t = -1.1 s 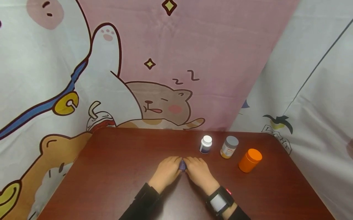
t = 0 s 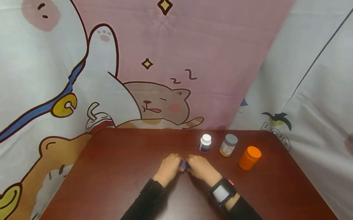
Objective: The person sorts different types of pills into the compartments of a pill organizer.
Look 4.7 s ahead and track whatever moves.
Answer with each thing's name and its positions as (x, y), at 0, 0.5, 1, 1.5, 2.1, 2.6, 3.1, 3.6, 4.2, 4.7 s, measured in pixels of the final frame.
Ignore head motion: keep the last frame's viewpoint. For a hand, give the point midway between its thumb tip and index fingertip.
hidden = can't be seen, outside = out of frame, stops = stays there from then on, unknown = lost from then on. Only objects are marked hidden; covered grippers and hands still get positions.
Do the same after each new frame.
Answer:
right hand: (187, 169) (186, 162) (186, 153) (187, 153) (187, 153) (195, 156) (217, 155) (240, 152) (249, 153) (250, 152)

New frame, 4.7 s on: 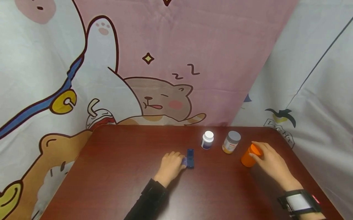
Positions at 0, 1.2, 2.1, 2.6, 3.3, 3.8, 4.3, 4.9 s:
orange pill bottle: (249, 158) (227, 173) (188, 192) stops
orange bottle cap: (256, 149) (232, 166) (190, 184) (187, 184) stops
left hand: (184, 164) (181, 181) (189, 193) stops
right hand: (253, 150) (228, 167) (184, 186) (180, 187) (181, 188) stops

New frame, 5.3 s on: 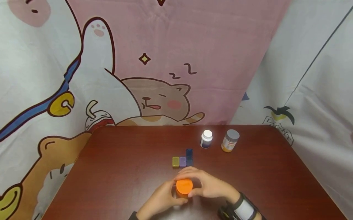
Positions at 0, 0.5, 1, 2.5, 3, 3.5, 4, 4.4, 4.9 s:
right hand: (180, 190) (185, 187) (187, 190) (181, 187) (188, 189) (186, 191) (177, 191) stops

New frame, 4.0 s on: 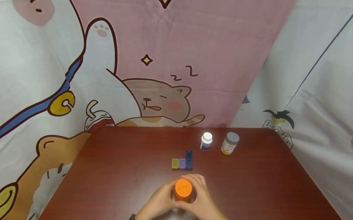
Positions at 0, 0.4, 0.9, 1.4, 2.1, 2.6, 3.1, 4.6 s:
right hand: (176, 193) (175, 191) (177, 192) (182, 192) (182, 192) (179, 193) (179, 193) (185, 194)

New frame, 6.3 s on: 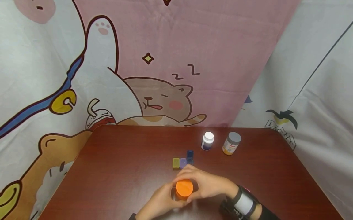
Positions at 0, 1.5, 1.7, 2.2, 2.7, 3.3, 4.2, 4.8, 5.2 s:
orange bottle cap: (185, 188) (184, 186) (184, 186) (185, 186) (185, 186) (190, 181) (230, 183) (239, 195) (240, 196)
right hand: (179, 196) (182, 190) (179, 190) (176, 188) (177, 190) (184, 184) (227, 185) (238, 203) (244, 202)

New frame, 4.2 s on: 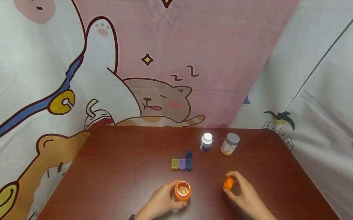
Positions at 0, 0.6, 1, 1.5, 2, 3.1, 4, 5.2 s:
orange pill bottle: (183, 193) (182, 193) (182, 194) (183, 194) (181, 195) (199, 160) (197, 160) (196, 160)
orange bottle cap: (228, 183) (237, 195) (239, 196) (240, 194) stops
left hand: (185, 197) (185, 198) (183, 197) (174, 177) (177, 164) (175, 167) stops
right hand: (226, 185) (236, 203) (242, 202) (219, 193) (179, 199) (197, 162) stops

